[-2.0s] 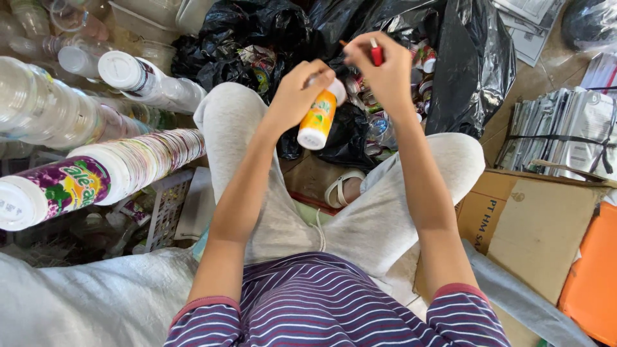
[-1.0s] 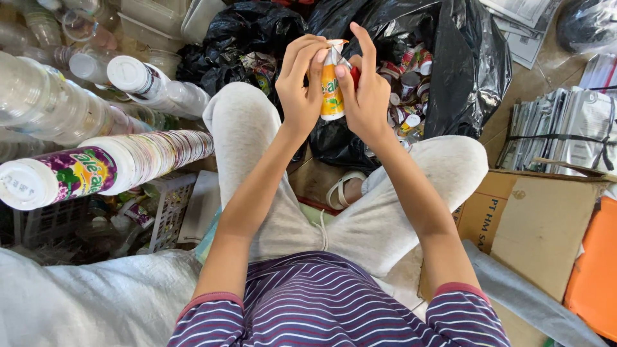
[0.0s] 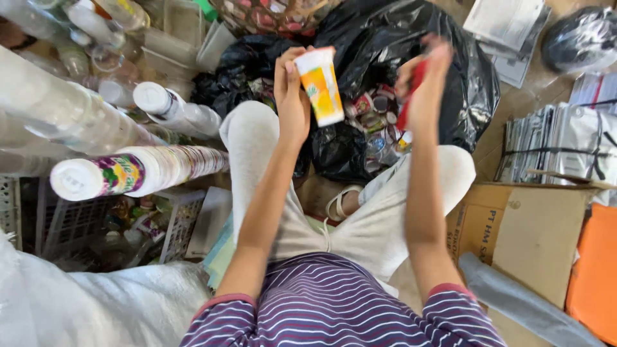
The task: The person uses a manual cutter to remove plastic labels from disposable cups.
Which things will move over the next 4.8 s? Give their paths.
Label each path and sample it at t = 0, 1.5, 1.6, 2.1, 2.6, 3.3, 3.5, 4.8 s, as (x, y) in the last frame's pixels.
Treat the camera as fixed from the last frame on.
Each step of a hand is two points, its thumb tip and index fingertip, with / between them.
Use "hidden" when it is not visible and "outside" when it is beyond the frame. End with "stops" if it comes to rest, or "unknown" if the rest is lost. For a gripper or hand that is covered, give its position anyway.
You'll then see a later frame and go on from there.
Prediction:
yellow and white plastic cup: (321, 87) (336, 164) (336, 167) (331, 157) (351, 160) (343, 145) (346, 145) (345, 137)
red-handled cutter: (412, 93) (369, 158) (369, 160) (366, 157) (387, 157) (372, 168) (374, 168) (369, 160)
left hand: (290, 66)/(304, 54) (343, 146)/(345, 141) (343, 147)/(346, 143) (341, 150)/(342, 144) (358, 189)/(358, 182) (357, 168)/(356, 162) (360, 169)/(360, 165) (357, 158)/(355, 158)
right hand: (447, 54)/(423, 37) (366, 157)/(368, 132) (366, 159)/(367, 134) (356, 159)/(359, 148) (393, 149)/(397, 123) (365, 172)/(381, 142) (370, 176)/(385, 147) (378, 165)/(386, 124)

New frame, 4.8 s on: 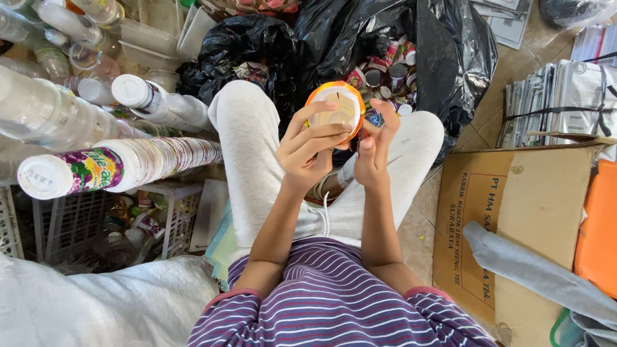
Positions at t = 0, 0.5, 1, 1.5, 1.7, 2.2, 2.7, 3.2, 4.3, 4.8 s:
yellow and white plastic cup: (335, 114) (323, 107) (317, 153) (322, 150) (329, 149) (333, 151) (339, 141) (333, 140) (315, 131) (310, 111)
red-handled cutter: (364, 137) (352, 135) (347, 143) (357, 138) (363, 137) (365, 138) (372, 135) (380, 143) (356, 129) (350, 126)
left hand: (350, 134)/(348, 135) (342, 131)/(339, 128) (289, 124)/(305, 124) (303, 111)/(314, 112) (315, 111)/(323, 113) (321, 113)/(330, 113) (344, 130)/(351, 126) (339, 150)/(344, 144) (301, 114)/(318, 82) (337, 130)/(295, 69)
right hand: (373, 141)/(379, 99) (362, 126)/(370, 92) (343, 147)/(358, 100) (348, 134)/(349, 125) (359, 135)/(371, 100) (357, 136)/(373, 101) (374, 134)/(387, 97) (383, 144)/(401, 104) (359, 126)/(352, 115) (355, 121)/(346, 109)

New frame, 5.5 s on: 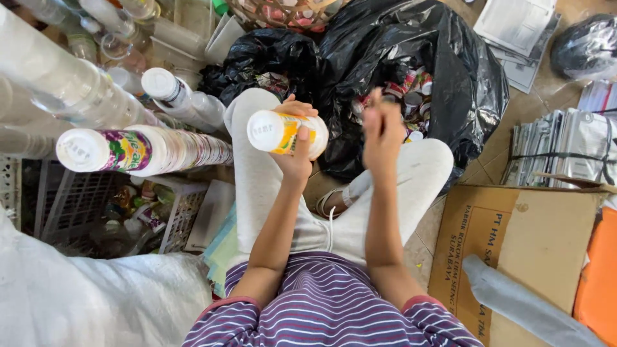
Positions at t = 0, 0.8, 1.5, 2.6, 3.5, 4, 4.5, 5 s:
yellow and white plastic cup: (287, 134) (271, 49) (278, 60) (286, 57) (293, 53) (301, 56) (282, 46) (279, 40)
red-handled cutter: hidden hidden (316, 81) (329, 78) (347, 82) (348, 82) (332, 91) (319, 84)
left hand: (311, 128)/(302, 116) (291, 48)/(262, 28) (298, 50)/(270, 43) (306, 51)/(282, 38) (311, 57)/(294, 34) (314, 64)/(310, 39) (303, 44)/(270, 26) (291, 37)/(271, 18)
right hand: (372, 112)/(370, 115) (322, 61)/(310, 48) (317, 70)/(317, 35) (340, 65)/(326, 54) (337, 61)/(333, 64) (336, 62)/(333, 65) (342, 61)/(325, 51) (312, 83)/(319, 63)

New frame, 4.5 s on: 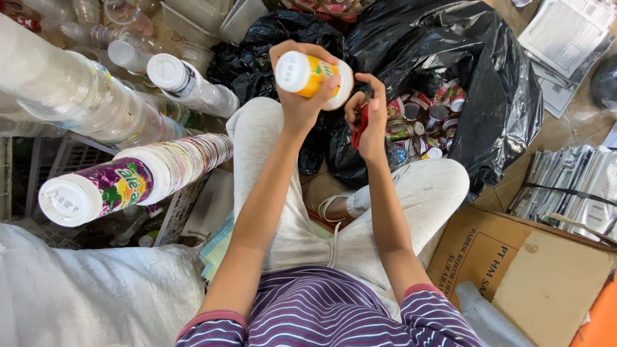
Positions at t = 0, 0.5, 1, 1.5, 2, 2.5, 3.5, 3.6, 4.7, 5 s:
yellow and white plastic cup: (314, 78) (311, 70) (299, 67) (297, 84) (296, 84) (304, 86) (315, 90) (316, 90) (308, 85) (306, 86)
red-handled cutter: (361, 125) (346, 112) (357, 109) (343, 114) (347, 117) (347, 112) (357, 111) (356, 109) (348, 106) (349, 105)
left hand: (339, 78)/(304, 53) (327, 68)/(307, 43) (313, 60)/(287, 40) (303, 66)/(283, 64) (298, 68)/(280, 64) (310, 69)/(290, 67) (326, 83)/(308, 68) (328, 84)/(312, 69) (325, 70)/(300, 56) (324, 74)/(302, 59)
right hand: (380, 98)/(359, 75) (338, 111)/(349, 87) (341, 101)/(347, 83) (336, 111)/(339, 107) (336, 113)/(343, 110) (339, 108)/(345, 105) (352, 108)/(354, 111) (352, 106)/(354, 110) (343, 105)/(342, 106) (344, 105)/(345, 111)

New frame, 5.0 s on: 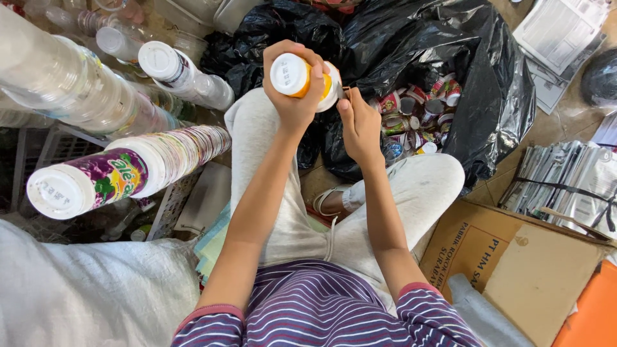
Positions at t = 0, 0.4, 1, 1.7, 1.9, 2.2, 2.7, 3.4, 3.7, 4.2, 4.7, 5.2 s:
yellow and white plastic cup: (305, 80) (307, 84) (316, 94) (320, 105) (320, 107) (321, 107) (297, 80) (311, 64) (300, 59) (302, 59) (318, 54) (330, 51)
red-handled cutter: (347, 99) (347, 101) (352, 106) (357, 116) (355, 120) (359, 118) (364, 114) (373, 94) (371, 94) (350, 103) (352, 106) (347, 106)
left hand: (323, 67)/(300, 51) (323, 76)/(303, 56) (335, 93)/(320, 69) (339, 108)/(329, 87) (333, 107)/(323, 87) (331, 104)/(318, 83) (300, 68)/(290, 46) (302, 36)/(308, 33) (284, 29)/(291, 28) (275, 30)/(288, 31) (287, 28)/(313, 21) (320, 43)/(335, 16)
right hand: (343, 100)/(343, 106) (345, 104)/(343, 106) (354, 102)/(347, 110) (363, 100)/(348, 116) (360, 98)/(344, 117) (354, 86)/(338, 100) (370, 78)/(345, 81) (351, 78)/(351, 75) (349, 81)/(349, 78) (357, 82)/(340, 80) (352, 108)/(344, 108) (347, 110)/(340, 110)

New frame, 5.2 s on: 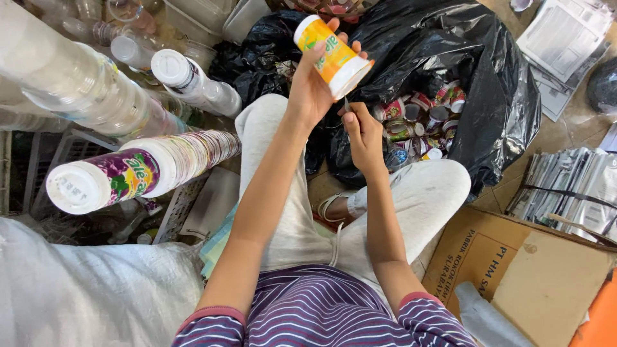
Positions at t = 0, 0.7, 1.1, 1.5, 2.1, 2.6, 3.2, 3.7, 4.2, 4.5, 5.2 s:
yellow and white plastic cup: (332, 56) (318, 67) (320, 71) (314, 71) (320, 73) (322, 72) (306, 67) (314, 66) (314, 86) (311, 88) (319, 89)
red-handled cutter: (348, 109) (338, 113) (346, 110) (358, 104) (370, 117) (359, 121) (368, 118) (355, 106) (355, 108) (352, 109) (357, 107)
left hand: (321, 48)/(336, 22) (311, 47)/(315, 32) (309, 48)/(312, 44) (303, 49)/(304, 46) (310, 52)/(312, 47) (315, 51)/(324, 55) (291, 45)/(294, 44) (326, 64)/(301, 38) (322, 74)/(298, 66) (321, 76)/(293, 67) (333, 81)/(306, 66)
right hand: (348, 113)/(342, 113) (336, 116)/(338, 111) (342, 111)/(345, 104) (357, 106)/(354, 103) (354, 102)/(354, 99) (344, 107)/(345, 99) (347, 105)/(349, 101) (352, 109)/(346, 104) (349, 110)/(351, 104) (349, 110)/(352, 107) (352, 108)/(356, 108)

